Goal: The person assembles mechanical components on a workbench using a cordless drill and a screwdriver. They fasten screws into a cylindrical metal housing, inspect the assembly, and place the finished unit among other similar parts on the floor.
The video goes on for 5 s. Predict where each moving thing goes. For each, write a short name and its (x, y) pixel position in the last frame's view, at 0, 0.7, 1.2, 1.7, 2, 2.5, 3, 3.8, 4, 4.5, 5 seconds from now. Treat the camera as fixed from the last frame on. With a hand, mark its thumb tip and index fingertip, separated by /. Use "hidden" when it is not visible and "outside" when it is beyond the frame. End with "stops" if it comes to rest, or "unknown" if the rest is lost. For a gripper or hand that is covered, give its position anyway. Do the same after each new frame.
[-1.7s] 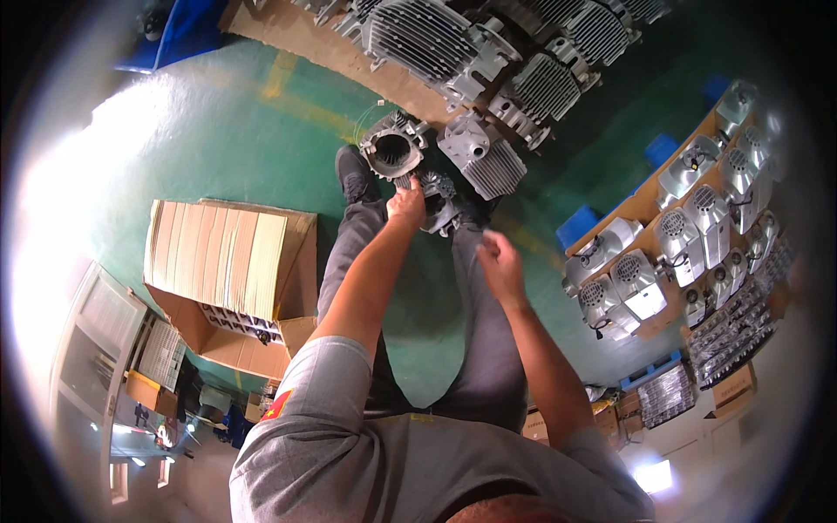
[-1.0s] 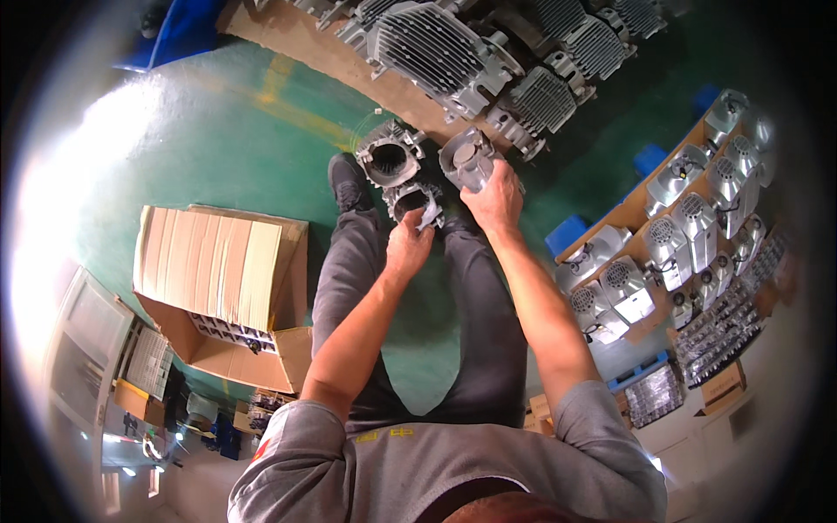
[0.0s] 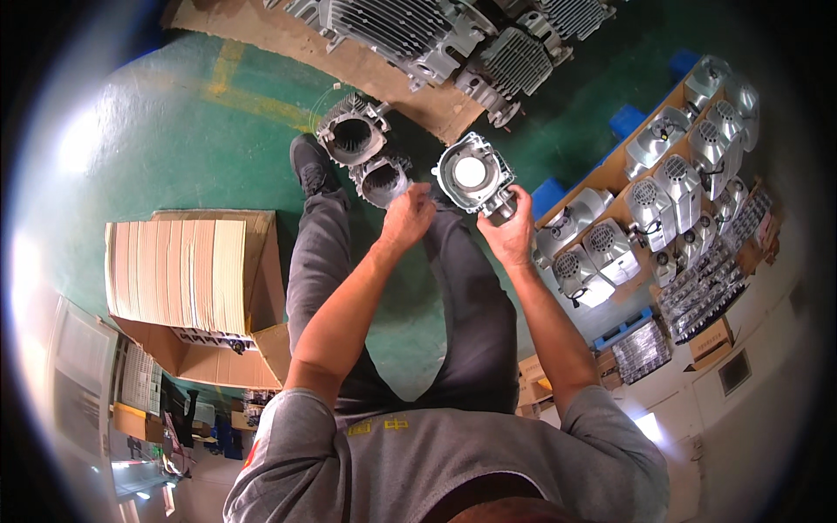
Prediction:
finned aluminum housing with round white center: (475, 177) (485, 190) (558, 282) (605, 357) (634, 382) (624, 428) (611, 462) (688, 406) (718, 374) (788, 275) hidden
left hand: (430, 204)/(424, 188) (416, 220)/(412, 203) (453, 281)/(447, 254) (559, 333)/(554, 326) (596, 377)/(586, 358) (613, 424)/(619, 402) (622, 470)/(641, 437) (700, 401)/(685, 386) (725, 362)/(710, 359) (799, 256)/(780, 258) unknown
right hand: (484, 213)/(512, 186) (490, 231)/(522, 206) (553, 342)/(597, 320) (602, 467)/(645, 436) (637, 476)/(673, 437) (593, 521)/(647, 485) outside/(632, 517) (660, 485)/(696, 459) (695, 448)/(722, 427) (786, 351)/(797, 330) unknown

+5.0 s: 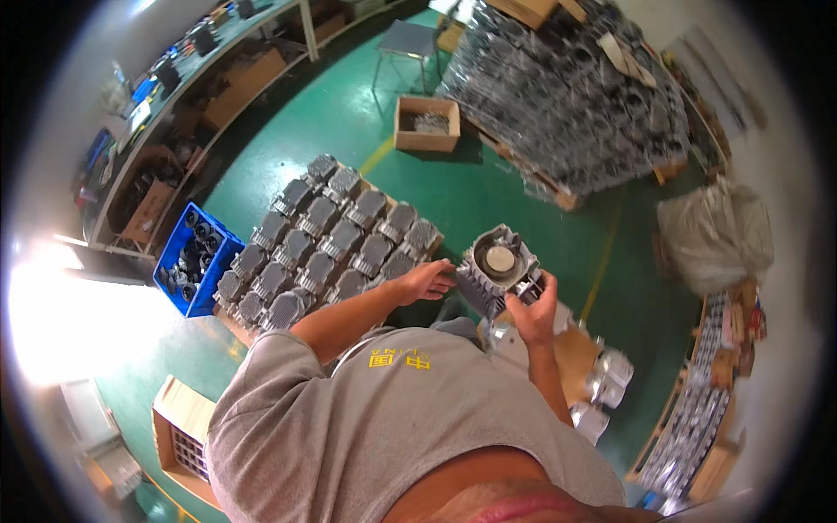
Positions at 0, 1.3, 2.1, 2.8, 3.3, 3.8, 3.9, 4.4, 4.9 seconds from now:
finned aluminum housing with round white center: (498, 268) (486, 119) (383, 30) outside outside stops
red-handled hand tool: hidden hidden hidden (204, 37) (204, 37) (204, 37) (206, 35) outside outside
left hand: (444, 260)/(453, 271) (344, 215)/(346, 221) (292, 87)/(290, 96) (238, 31)/(233, 34) (218, 43)/(218, 46) (215, 35)/(209, 40) (213, 30)/(208, 35) outside outside
right hand: (508, 293)/(532, 271) (494, 124)/(502, 113) (387, 32)/(395, 25) outside outside outside outside stops

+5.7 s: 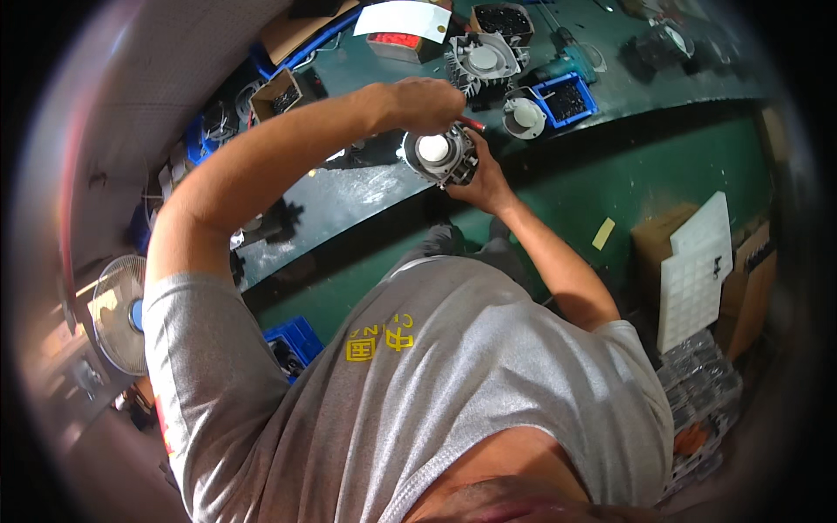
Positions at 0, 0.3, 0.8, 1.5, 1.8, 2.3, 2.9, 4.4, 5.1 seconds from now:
red-handled hand tool: (464, 120) (453, 131) (434, 143) (437, 139) (438, 140) (434, 141) (430, 142) (440, 145) (452, 173)
left hand: (443, 120)/(438, 121) (434, 131)/(427, 131) (424, 139)/(426, 138) (429, 139)/(429, 138) (426, 143)/(428, 142) (420, 148)/(428, 144) (427, 149)/(431, 143) (425, 152)/(423, 151) (430, 166)/(426, 160)
right hand: (448, 184)/(466, 129) (443, 182)/(464, 130) (444, 179)/(464, 127) (445, 178)/(464, 128) (444, 181)/(464, 130) (440, 181)/(461, 130) (439, 178)/(461, 132) (451, 195)/(462, 124) (450, 168)/(428, 111)

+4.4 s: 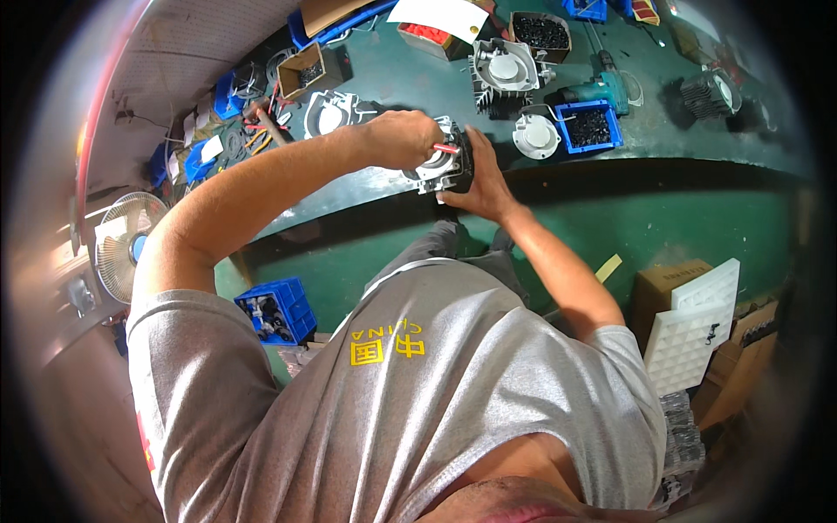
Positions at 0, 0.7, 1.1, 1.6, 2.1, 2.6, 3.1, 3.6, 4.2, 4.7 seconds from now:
finned aluminum housing with round white center: (441, 158) (437, 155) (440, 154) (435, 158) (440, 145) (425, 158) (426, 159) (424, 155) (424, 161) (430, 164)
red-handled hand tool: (441, 148) (446, 178) (456, 183) (455, 197) (458, 188) (429, 207) (438, 205) (454, 201) (468, 201) (480, 210)
left hand: (422, 152)/(422, 150) (424, 167)/(422, 161) (433, 170)/(430, 162) (432, 187)/(433, 172) (455, 181)/(449, 169) (425, 199)/(421, 189) (430, 196)/(427, 184) (423, 184)/(420, 177) (438, 191)/(433, 181) (455, 209)/(445, 186)
right hand: (444, 198)/(469, 130) (450, 171)/(438, 111) (451, 164)/(442, 120) (452, 165)/(440, 124) (449, 159)/(448, 123) (439, 168)/(437, 124) (440, 169)/(434, 128) (441, 168)/(433, 124) stops

